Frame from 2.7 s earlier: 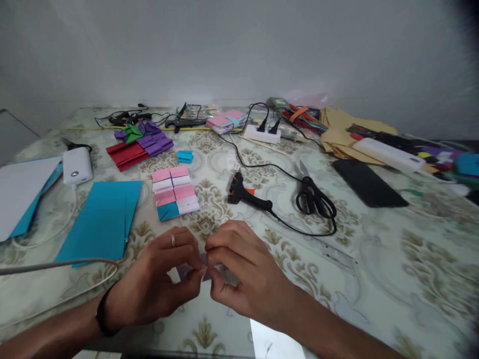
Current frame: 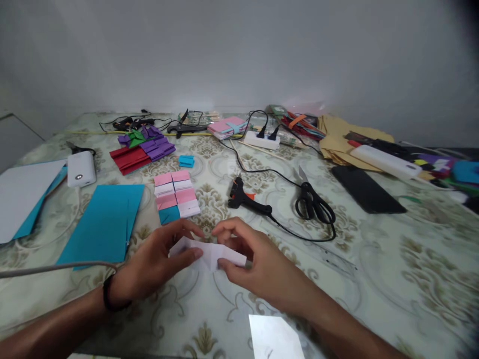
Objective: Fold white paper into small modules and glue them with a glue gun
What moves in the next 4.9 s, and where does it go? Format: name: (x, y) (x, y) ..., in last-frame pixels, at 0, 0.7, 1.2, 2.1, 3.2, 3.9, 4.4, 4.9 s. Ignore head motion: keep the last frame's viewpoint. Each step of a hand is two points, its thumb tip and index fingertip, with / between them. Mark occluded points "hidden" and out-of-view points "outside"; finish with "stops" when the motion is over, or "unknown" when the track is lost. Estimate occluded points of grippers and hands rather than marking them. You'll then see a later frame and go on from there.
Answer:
folded white paper: (208, 254) (205, 252) (210, 258) (203, 252) (197, 253) (202, 251) (209, 248) (230, 172)
left hand: (202, 249)/(203, 240) (199, 243)/(201, 245) (206, 261)/(209, 247) (195, 251)/(206, 246) (199, 241)/(204, 244) (205, 249)/(210, 242) (202, 242)/(200, 231) (206, 165)/(200, 141)
right hand: (223, 263)/(210, 238) (227, 258)/(200, 241) (219, 255)/(209, 254) (215, 259)/(210, 259) (215, 253)/(197, 246) (211, 255)/(207, 256) (222, 239)/(231, 213) (220, 159)/(224, 163)

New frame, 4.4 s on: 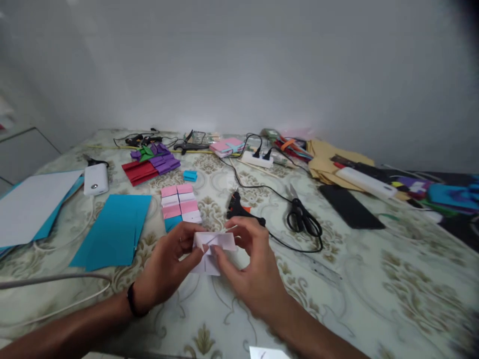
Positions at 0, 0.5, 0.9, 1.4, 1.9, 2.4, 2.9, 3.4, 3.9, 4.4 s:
folded white paper: (212, 251) (230, 188) (224, 133) (234, 154) (231, 178) (258, 151) (232, 234) (216, 252) (212, 253) (211, 252)
left hand: (206, 246)/(204, 237) (214, 182)/(209, 165) (226, 118)/(219, 133) (210, 166)/(208, 110) (209, 161)/(222, 127) (214, 157)/(218, 111) (221, 227)/(223, 216) (200, 239)/(208, 244) (209, 238)/(208, 242) (207, 236)/(206, 243)
right hand: (222, 244)/(230, 221) (224, 179)/(226, 182) (216, 122)/(231, 124) (218, 137)/(233, 124) (209, 156)/(231, 120) (243, 134)/(269, 91) (230, 228)/(228, 219) (240, 266)/(213, 244) (216, 244)/(218, 251) (219, 241)/(225, 254)

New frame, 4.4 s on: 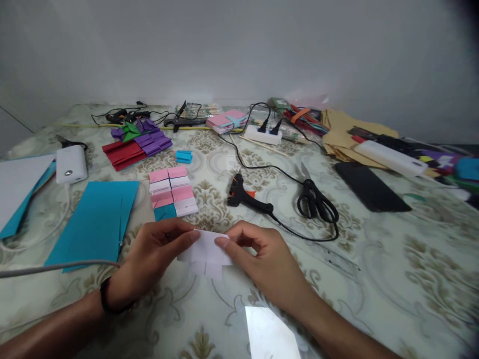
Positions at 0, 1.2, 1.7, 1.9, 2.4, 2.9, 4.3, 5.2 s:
folded white paper: (207, 251) (211, 247) (207, 252) (209, 247) (209, 242) (209, 253) (208, 276) (208, 266)
left hand: (200, 232)/(200, 239) (201, 232)/(199, 232) (195, 231)/(194, 240) (194, 227)/(194, 234) (202, 235)/(194, 243) (204, 238)/(201, 251) (205, 248)/(188, 278) (206, 255)/(199, 264)
right hand: (216, 237)/(224, 252) (225, 229)/(227, 240) (222, 234)/(224, 245) (219, 233)/(222, 242) (220, 232)/(228, 246) (215, 239)/(222, 252) (210, 249)/(213, 264) (209, 245)/(212, 259)

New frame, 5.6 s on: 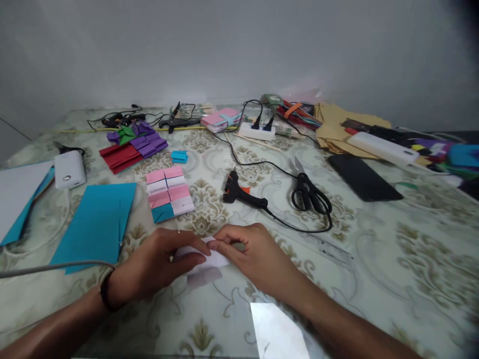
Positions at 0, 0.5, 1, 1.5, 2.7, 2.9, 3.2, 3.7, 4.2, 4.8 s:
folded white paper: (205, 261) (202, 252) (204, 242) (204, 247) (206, 244) (204, 253) (200, 256) (200, 270) (201, 254) (200, 254)
left hand: (201, 255)/(208, 255) (197, 249)/(207, 241) (198, 250)/(206, 230) (199, 239)/(198, 236) (200, 242)/(196, 247) (205, 249)/(197, 261) (199, 240)/(192, 252) (191, 245)/(198, 250) (199, 247)/(202, 239) (201, 240)/(205, 242)
right hand: (207, 240)/(212, 255) (214, 247)/(221, 261) (225, 229)/(224, 233) (214, 240)/(218, 247) (216, 226)/(219, 240) (209, 237)/(213, 246) (208, 237)/(211, 247) (218, 243)/(209, 249) (212, 243)/(207, 238) (209, 238)/(212, 250)

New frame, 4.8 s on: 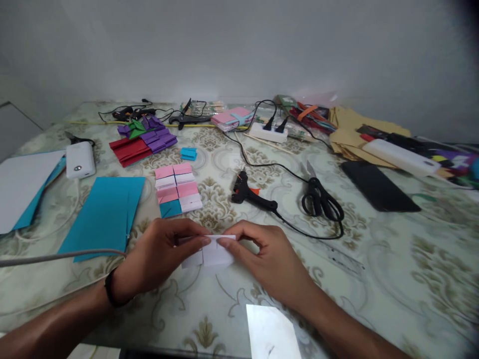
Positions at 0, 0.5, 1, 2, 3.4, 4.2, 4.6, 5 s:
folded white paper: (209, 251) (210, 261) (211, 267) (201, 273) (208, 261) (207, 264) (206, 260) (206, 259)
left hand: (210, 238)/(213, 240) (210, 246)/(212, 255) (211, 251)/(208, 265) (215, 257)/(210, 269) unknown
right hand: (219, 237)/(221, 249) (216, 242)/(217, 252) (219, 242)/(219, 254) (217, 292)/(213, 290) (216, 240)/(235, 260) (210, 248)/(232, 267) (212, 247)/(229, 266) (212, 262)/(212, 232)

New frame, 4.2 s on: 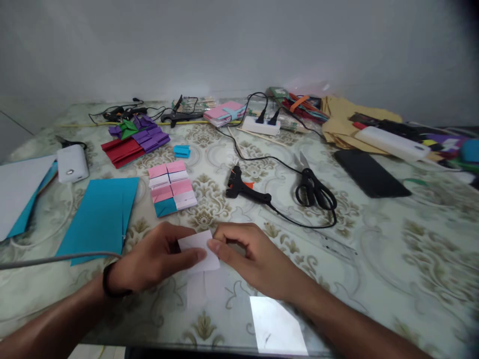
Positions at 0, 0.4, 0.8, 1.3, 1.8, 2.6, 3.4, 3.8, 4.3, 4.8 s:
folded white paper: (201, 260) (201, 256) (200, 255) (204, 261) (213, 239) (206, 242) (209, 248) (206, 255) (205, 252) (207, 246)
left hand: (209, 254)/(200, 267) (208, 241)/(194, 258) (204, 232)/(202, 251) (198, 226)/(198, 248) (203, 248)/(208, 229) (201, 236)/(199, 241) (199, 240)/(204, 241) (203, 236)/(189, 243) (204, 235)/(191, 227) (206, 228)/(201, 244)
right hand: (203, 244)/(226, 261) (206, 243)/(224, 260) (207, 257)/(206, 228) (218, 249)/(202, 254) (223, 237)/(212, 233) (212, 239)/(212, 231) (216, 239)/(215, 238) (206, 236)/(222, 245) (204, 235)/(221, 223) (209, 229)/(217, 212)

